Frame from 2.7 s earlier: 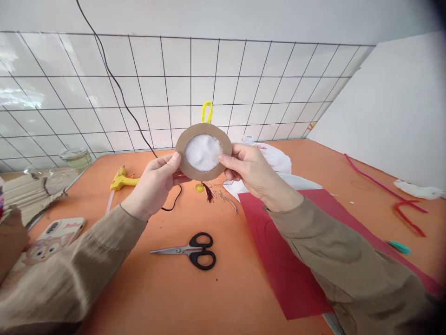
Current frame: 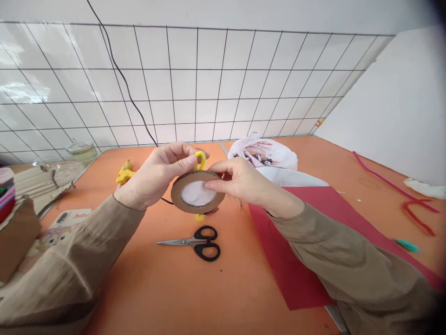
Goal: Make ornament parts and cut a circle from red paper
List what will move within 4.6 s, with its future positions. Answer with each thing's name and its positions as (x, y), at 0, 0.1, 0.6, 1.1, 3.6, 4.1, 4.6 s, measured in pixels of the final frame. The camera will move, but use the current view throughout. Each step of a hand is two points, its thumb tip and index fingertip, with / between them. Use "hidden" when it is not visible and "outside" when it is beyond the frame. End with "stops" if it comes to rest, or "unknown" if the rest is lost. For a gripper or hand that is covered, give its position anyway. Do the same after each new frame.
round cardboard ornament with yellow loop and tassel: (198, 193) (201, 180) (218, 155) (217, 161) (170, 168) (163, 169) (170, 174)
left hand: (200, 153)/(202, 158) (189, 137)/(202, 140) (213, 188)/(211, 189) (212, 176)/(219, 168) unknown
right hand: (202, 184)/(209, 189) (207, 171)/(211, 177) (229, 144)/(234, 155) (223, 149)/(231, 160) (170, 160)/(173, 160) (168, 158)/(170, 162) (177, 159)/(178, 160)

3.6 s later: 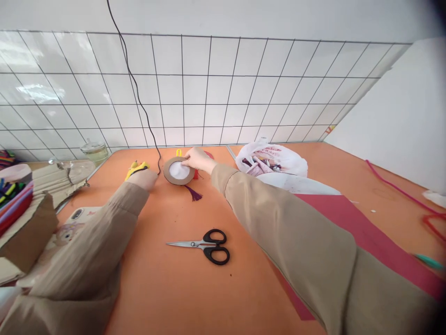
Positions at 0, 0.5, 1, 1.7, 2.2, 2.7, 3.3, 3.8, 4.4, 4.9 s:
short red pipe cleaner: (425, 221) (425, 221) (425, 221) (425, 221) outside (346, 168) (197, 159) (208, 162) (214, 165) (220, 179)

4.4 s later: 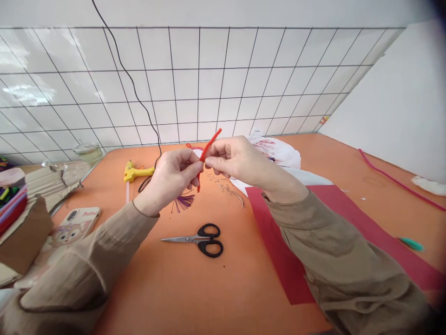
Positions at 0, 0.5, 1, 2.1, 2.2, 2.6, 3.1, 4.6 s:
short red pipe cleaner: (202, 161) (209, 175) (207, 172) (202, 171) (203, 165) (197, 161) (194, 164) (199, 142)
left hand: (204, 166)/(201, 173) (209, 174)/(203, 181) (208, 173)/(206, 182) (208, 169)/(202, 180) (207, 173)/(201, 181) (191, 150)/(188, 156) (187, 147)/(187, 152) (203, 173)/(199, 178)
right hand: (203, 162)/(207, 167) (210, 168)/(214, 173) (210, 169)/(211, 173) unknown

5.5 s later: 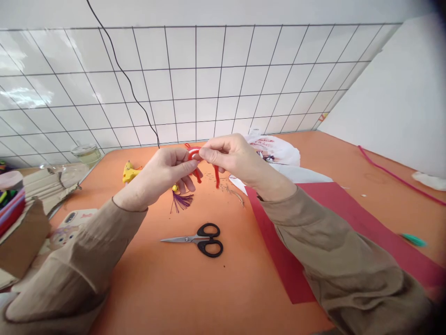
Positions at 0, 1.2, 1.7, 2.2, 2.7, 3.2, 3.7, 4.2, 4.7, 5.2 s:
short red pipe cleaner: (202, 153) (202, 174) (201, 178) (201, 169) (202, 166) (205, 165) (203, 162) (201, 160) (217, 202) (200, 166)
left hand: (204, 164)/(199, 174) (205, 169)/(196, 173) (209, 166)/(198, 176) (206, 170)/(200, 176) (207, 171)/(203, 179) (204, 172)/(200, 181) (204, 167)/(200, 175) (204, 160)/(198, 170) (219, 205)/(216, 210) (204, 170)/(201, 178)
right hand: (195, 153)/(200, 166) (193, 160)/(206, 165) (196, 161)/(193, 162) (192, 153)/(200, 159) (199, 150)/(199, 155) (206, 169)/(198, 163) (202, 160)/(198, 158) (203, 156)/(200, 153) (236, 161)/(231, 162) (229, 201)/(227, 204)

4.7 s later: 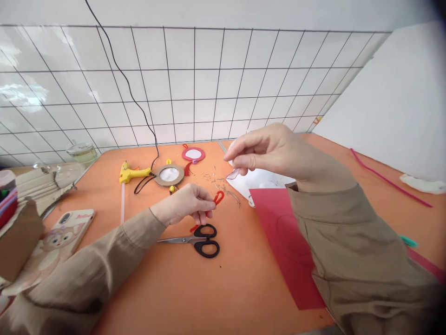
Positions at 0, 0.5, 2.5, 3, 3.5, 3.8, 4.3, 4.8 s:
short red pipe cleaner: (215, 202) (198, 167) hidden hidden (204, 205) stops
red paper sheet with drawn circles: (296, 244) (296, 244) (238, 185) (222, 175) (220, 127) (213, 131) (209, 147) (215, 139)
left hand: (217, 206)/(214, 210) (202, 171)/(200, 179) (205, 169)/(207, 168) (182, 156)/(187, 157) (138, 126)/(169, 129) (177, 146)/(183, 146) (184, 153)/(186, 151) (180, 144)/(180, 140)
right hand: (234, 162)/(229, 163) (227, 201)/(225, 204) (245, 139)/(237, 127) (257, 158)/(254, 162) (262, 131)/(259, 129) (247, 135)/(250, 135) (244, 136)/(248, 107) (245, 138)/(246, 128)

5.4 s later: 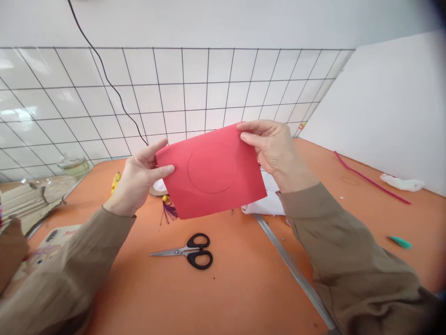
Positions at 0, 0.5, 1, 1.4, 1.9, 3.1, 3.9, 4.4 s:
red paper sheet with drawn circles: (209, 161) (206, 158) (202, 158) (195, 169) (205, 157) (177, 154) (135, 140) (142, 147)
left hand: (177, 166)/(167, 139) (172, 162)/(167, 146) (146, 138)/(150, 130) (151, 147)/(150, 150) (165, 160)/(170, 154) (159, 150)/(155, 137) (119, 129)/(104, 116) (109, 123)/(104, 119)
right hand: (239, 136)/(241, 128) (235, 141)/(236, 126) (237, 145)/(236, 129) (229, 151)/(222, 135) (234, 136)/(233, 122) (240, 138)/(244, 104) (238, 156)/(229, 126) unknown

